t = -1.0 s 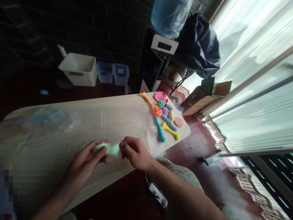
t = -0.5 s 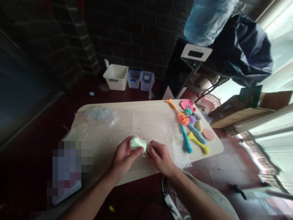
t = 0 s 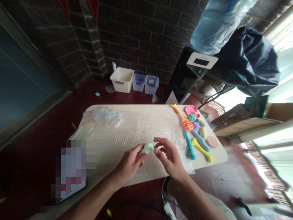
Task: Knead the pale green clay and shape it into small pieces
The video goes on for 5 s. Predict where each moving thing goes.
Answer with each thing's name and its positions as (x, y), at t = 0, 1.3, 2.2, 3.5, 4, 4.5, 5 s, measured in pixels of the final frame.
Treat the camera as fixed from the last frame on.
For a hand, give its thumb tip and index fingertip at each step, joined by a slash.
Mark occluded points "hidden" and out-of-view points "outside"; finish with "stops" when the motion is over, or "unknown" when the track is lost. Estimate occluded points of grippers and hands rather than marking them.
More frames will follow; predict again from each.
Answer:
pale green clay lump: (147, 149) (144, 145) (142, 144) (149, 154) (141, 146) (142, 145) (144, 146)
left hand: (148, 153)/(149, 150) (141, 146)/(141, 154) (144, 137)/(141, 140) (151, 151)/(152, 152) (138, 141)/(139, 142) (142, 144)/(139, 140) (144, 148)/(141, 143)
right hand: (156, 148)/(155, 140) (152, 148)/(151, 146) (146, 155)/(143, 143) (155, 143)/(155, 150) (148, 156)/(148, 151) (149, 152)/(149, 146) (150, 152)/(150, 146)

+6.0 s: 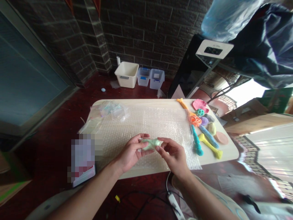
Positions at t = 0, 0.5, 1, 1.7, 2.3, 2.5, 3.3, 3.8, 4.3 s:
pale green clay lump: (151, 144) (150, 145) (149, 145) (147, 145) (147, 143) (147, 143) (147, 145) (147, 147) (150, 151)
left hand: (150, 143)/(149, 137) (148, 142)/(147, 137) (147, 141)/(147, 137) (148, 141)/(146, 136) (147, 140)/(146, 134) (147, 140)/(147, 134) (148, 142)/(147, 134) (147, 141)/(148, 137) (155, 157)/(154, 148)
right hand: (157, 147)/(157, 141) (156, 155)/(154, 147) (159, 152)/(156, 144) (156, 155)/(153, 150) (155, 153)/(153, 143) (155, 153)/(153, 141) (151, 155)/(149, 144) (150, 159)/(147, 145) (153, 157)/(150, 147)

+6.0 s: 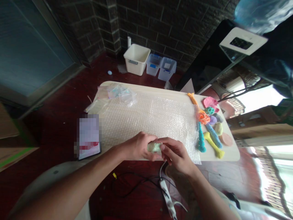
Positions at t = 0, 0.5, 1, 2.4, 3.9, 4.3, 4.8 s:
pale green clay lump: (155, 147) (155, 150) (153, 152) (150, 141) (156, 138) (158, 140) (156, 142)
left hand: (161, 158)/(157, 149) (164, 165)/(162, 151) (162, 159)/(160, 149) (156, 125)/(153, 134) (155, 126)/(158, 139) (159, 129)/(157, 139) (155, 126)/(158, 135)
right hand: (161, 146)/(155, 142) (161, 150)/(153, 145) (162, 150)/(153, 145) (153, 153)/(149, 136) (166, 139)/(158, 133) (164, 142)/(162, 136) (160, 151)/(157, 139)

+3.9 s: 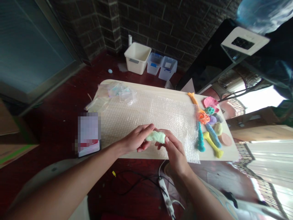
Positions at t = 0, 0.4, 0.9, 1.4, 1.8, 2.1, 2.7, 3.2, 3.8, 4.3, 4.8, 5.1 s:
pale green clay lump: (156, 137) (157, 139) (155, 141) (155, 137) (157, 143) (155, 143) (155, 142) (158, 137) (158, 141) (160, 149) (153, 151) (155, 143)
left hand: (155, 125)/(157, 138) (158, 128)/(157, 138) (155, 125)/(157, 134) (157, 129)/(156, 137) (162, 136)/(158, 143) (158, 131)/(157, 141) (159, 132)/(157, 139) (160, 141)/(162, 137) (160, 139)/(161, 148) (167, 159)/(162, 150) (158, 157)/(152, 154) (157, 148)/(157, 142)
right hand: (165, 138)/(157, 132) (164, 140)/(161, 134) (159, 149)/(157, 138) (163, 140)/(158, 134) (164, 141)/(160, 140) (163, 142)/(156, 139) (158, 146)/(155, 137) (162, 135)/(158, 135) (166, 140)/(159, 138) (171, 155)/(160, 146) (157, 163)/(150, 148) (155, 152)/(151, 139)

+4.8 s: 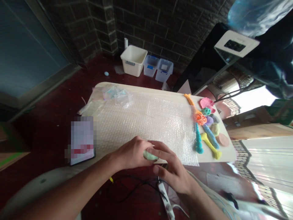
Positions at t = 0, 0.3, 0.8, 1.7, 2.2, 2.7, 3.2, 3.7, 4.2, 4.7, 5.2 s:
pale green clay lump: (150, 155) (152, 147) (157, 150) (154, 151) (156, 155) (155, 158) (161, 145) (163, 148) (161, 152) (150, 162) (147, 151)
left hand: (156, 161)/(149, 159) (154, 151)/(154, 145) (163, 157)/(161, 151) (167, 158)/(160, 149) (163, 164)/(163, 146) (158, 169)/(163, 159) (162, 150)/(166, 140) (165, 150)/(171, 145) (163, 155)/(166, 148) (152, 167)/(153, 161) (148, 152)/(149, 149)
right hand: (154, 169)/(147, 152) (152, 156)/(148, 142) (162, 149)/(156, 147) (155, 163)/(151, 145) (157, 164)/(152, 148) (162, 157)/(153, 153) (166, 144)/(162, 141) (166, 152)/(163, 145) (163, 159)/(155, 148) (150, 181)/(142, 163) (137, 157)/(138, 148)

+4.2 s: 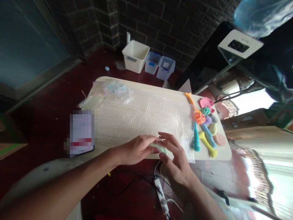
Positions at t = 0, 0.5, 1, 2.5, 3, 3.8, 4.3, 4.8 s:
pale green clay lump: (159, 147) (147, 157) (145, 146) (149, 146) (138, 147) (133, 148) (136, 145) (139, 138)
left hand: (161, 150)/(164, 144) (150, 162)/(151, 156) (146, 148)/(147, 145) (149, 148)/(150, 142) (141, 149)/(142, 145) (138, 146)/(135, 145) (133, 140)/(135, 145) (138, 135)/(140, 138)
right hand: (160, 154)/(153, 143) (147, 174)/(140, 157) (135, 152)/(137, 143) (153, 156)/(153, 143) (144, 159)/(145, 148) (141, 176)/(138, 162) (138, 182)/(136, 161) (140, 168)/(139, 144)

